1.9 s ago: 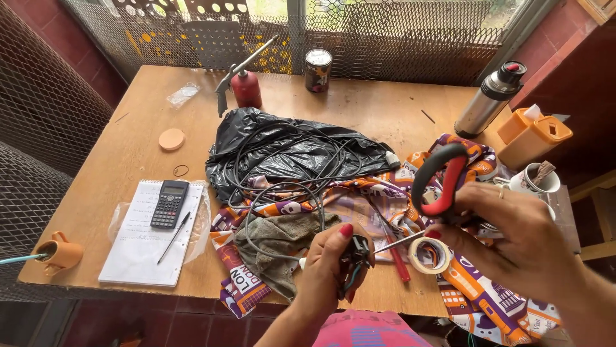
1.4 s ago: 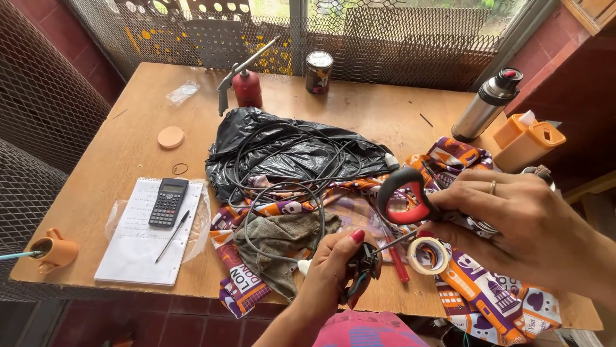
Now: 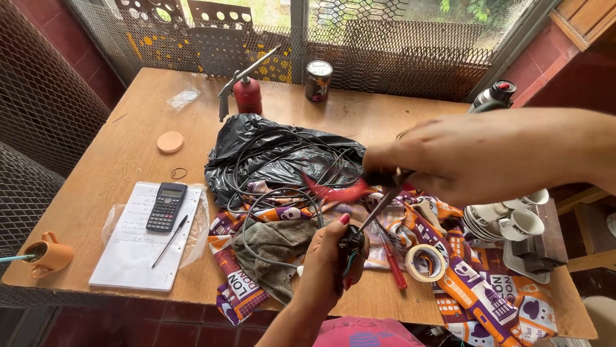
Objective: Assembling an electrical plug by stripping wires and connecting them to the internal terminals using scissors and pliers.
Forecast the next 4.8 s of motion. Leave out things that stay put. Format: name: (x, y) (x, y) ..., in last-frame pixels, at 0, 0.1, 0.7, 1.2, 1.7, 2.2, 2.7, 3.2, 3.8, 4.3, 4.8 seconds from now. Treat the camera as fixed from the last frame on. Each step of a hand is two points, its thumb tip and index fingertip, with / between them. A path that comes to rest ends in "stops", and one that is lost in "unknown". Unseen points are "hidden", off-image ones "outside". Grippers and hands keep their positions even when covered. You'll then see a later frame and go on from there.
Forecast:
red and black scissors: (390, 183) (410, 196) (452, 187) (449, 191) (387, 263) (423, 248) (417, 243) (401, 232) (407, 234) (415, 224) (446, 234)
black electrical plug on a cable: (351, 243) (345, 239) (351, 241) (315, 220) (329, 211) (336, 215) (349, 223) (338, 220) (346, 209) (367, 217) (392, 218)
left hand: (344, 218)/(363, 253) (340, 214)/(358, 249) (351, 216)/(364, 255) (299, 202)/(332, 220) (311, 198)/(339, 207) (324, 211)/(345, 206) (335, 221)/(358, 213) (321, 215)/(344, 213) (352, 224)/(354, 210) (373, 231)/(377, 214) (405, 235)/(398, 235)
right hand: (421, 188)/(384, 183) (444, 185)/(397, 211) (407, 183)/(389, 203) (419, 218)/(408, 180) (342, 243)/(359, 234) (380, 231)/(401, 229) (392, 218)/(381, 216) (371, 218)/(363, 222) (376, 222)/(366, 220) (387, 223)/(374, 226) (414, 226)/(401, 227)

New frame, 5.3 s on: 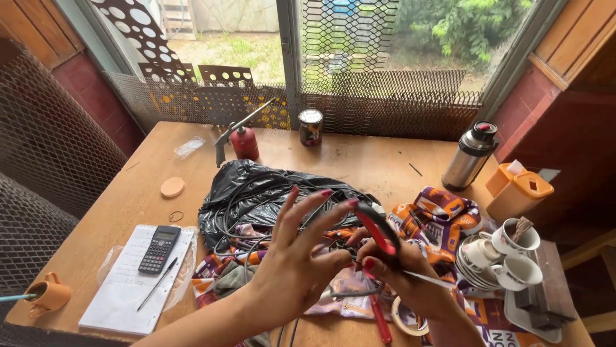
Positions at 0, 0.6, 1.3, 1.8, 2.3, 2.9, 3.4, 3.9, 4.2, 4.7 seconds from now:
red and black scissors: (395, 263) (410, 255) (381, 292) (336, 308) (318, 304) (307, 312) (307, 313) (306, 312) (306, 316) (300, 314)
black electrical plug on a cable: (350, 254) (357, 240) (318, 263) (288, 274) (271, 277) (260, 285) (257, 282) (259, 283) (260, 289) (255, 283)
left hand: (350, 262)/(350, 262) (367, 265)/(341, 223) (324, 276)/(305, 254) (291, 288)/(281, 265) (274, 292)/(261, 269) (266, 293)/(240, 282) (272, 296)/(233, 281) (270, 298)/(234, 285) (263, 299)/(236, 290) (263, 293)/(233, 276)
right hand: (368, 262)/(358, 268) (388, 256)/(379, 261) (341, 277)/(343, 278) (298, 288)/(301, 285) (283, 295)/(289, 295) (272, 292)/(276, 292) (276, 290)/(276, 282) (281, 296)/(287, 280) (278, 300)/(287, 284) (271, 296)/(281, 292)

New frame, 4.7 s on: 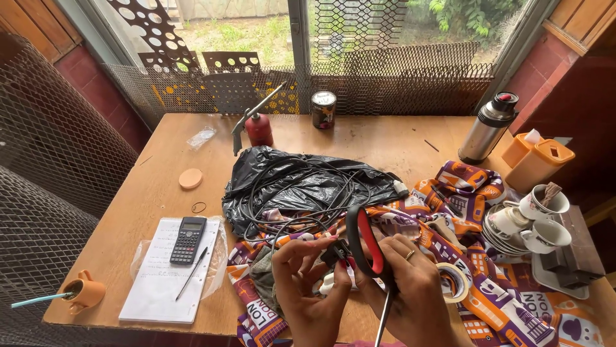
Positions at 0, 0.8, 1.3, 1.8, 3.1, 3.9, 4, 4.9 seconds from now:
red and black scissors: (388, 280) (407, 257) (413, 267) (407, 266) (444, 265) (490, 244) (500, 245) (521, 252)
black electrical plug on a cable: (335, 254) (343, 236) (347, 234) (352, 237) (375, 218) (419, 212) (428, 217) (455, 232)
left hand: (342, 264)/(313, 249) (354, 249)/(341, 225) (358, 246)/(345, 214) (364, 253)/(339, 212) (392, 241)/(385, 236) (430, 227)/(422, 197) (438, 231)/(432, 202) (460, 237)/(461, 212)
right hand: (356, 265)/(363, 261) (364, 247)/(366, 247) (367, 255)/(366, 243) (375, 246)/(375, 237) (400, 242)/(398, 240) (446, 231)/(444, 229) (455, 235)/(455, 231) (477, 241)/(475, 236)

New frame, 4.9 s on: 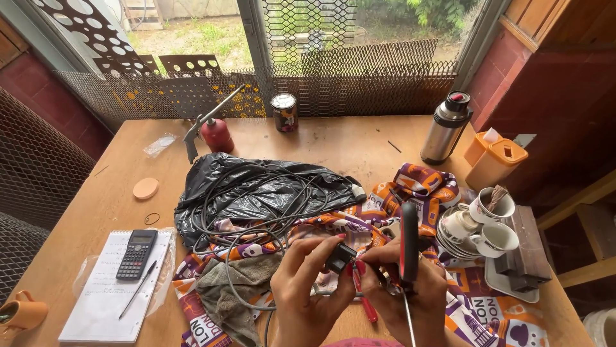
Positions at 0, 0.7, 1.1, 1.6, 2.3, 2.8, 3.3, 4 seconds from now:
red and black scissors: (406, 280) (416, 288) (416, 290) (404, 298) (391, 302) (343, 327) (323, 252) (276, 311)
black electrical plug on a cable: (341, 258) (351, 259) (347, 256) (329, 257) (329, 267) (275, 284) (181, 315) (194, 321)
left hand: (346, 263)/(340, 239) (360, 263)/(353, 239) (351, 263)/(351, 240) (337, 270)/(337, 246) (337, 277)/(332, 253) (278, 290)/(280, 272) (174, 319)/(206, 304) (187, 327)/(215, 310)
right hand: (364, 267)/(363, 262) (371, 267)/(373, 262) (365, 270)/(378, 266) (362, 280)/(374, 262) (348, 286)/(372, 277) (300, 308)/(320, 287) (306, 269)/(320, 239) outside/(254, 329)

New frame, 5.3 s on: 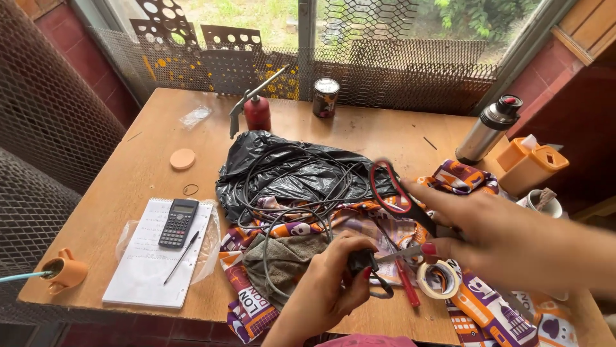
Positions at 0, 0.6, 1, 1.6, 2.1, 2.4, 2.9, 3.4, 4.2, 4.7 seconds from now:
red and black scissors: (438, 236) (473, 241) (483, 257) (481, 256) (464, 241) (468, 250) (474, 222) (489, 245) (485, 256) (486, 260)
black electrical plug on a cable: (362, 261) (356, 251) (369, 261) (368, 260) (369, 249) (391, 275) (365, 233) (355, 229) (367, 252) (369, 254)
left hand: (365, 275)/(373, 247) (353, 254)/(371, 250) (366, 267)/(387, 260) (368, 266)/(387, 260) (375, 259)/(385, 245) (394, 289)/(399, 258) (368, 237)/(379, 230) (348, 226)/(368, 212) (369, 249)/(379, 247) (370, 249)/(380, 253)
right hand: (429, 244)/(400, 185) (460, 251)/(437, 234) (463, 289)/(440, 259) (463, 291)/(441, 260) (447, 257)/(436, 176) (449, 263)/(417, 191) (465, 235)/(449, 161) (469, 268)/(452, 241) (466, 282)/(450, 255) (447, 287)/(443, 266)

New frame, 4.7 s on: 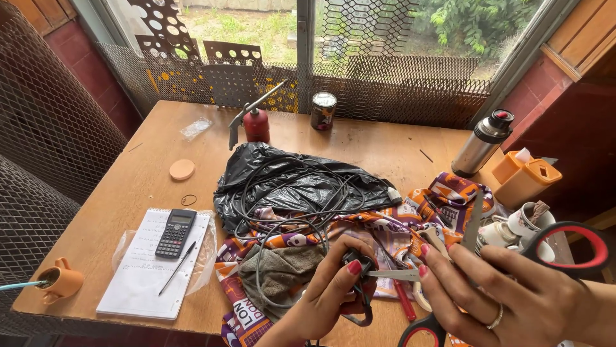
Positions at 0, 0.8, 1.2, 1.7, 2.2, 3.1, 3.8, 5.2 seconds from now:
red and black scissors: (468, 272) (471, 266) (477, 264) (484, 266) (485, 271) (483, 272) (466, 249) (470, 233)
black electrical plug on a cable: (358, 266) (359, 261) (364, 259) (367, 258) (366, 263) (362, 262) (366, 253) (363, 227)
left hand: (359, 261)/(369, 265) (357, 252)/(371, 256) (364, 253)/(375, 256) (368, 252)/(379, 257) (368, 255)/(379, 263) (364, 255)/(376, 260) (368, 252)/(378, 245) (365, 222)/(375, 227)
right hand: (431, 299)/(427, 278) (431, 280)/(427, 272) (436, 295)/(432, 270) (444, 311)/(438, 270) (452, 294)/(439, 275) (449, 302)/(438, 273) (451, 261)/(436, 213) (430, 247)/(430, 230)

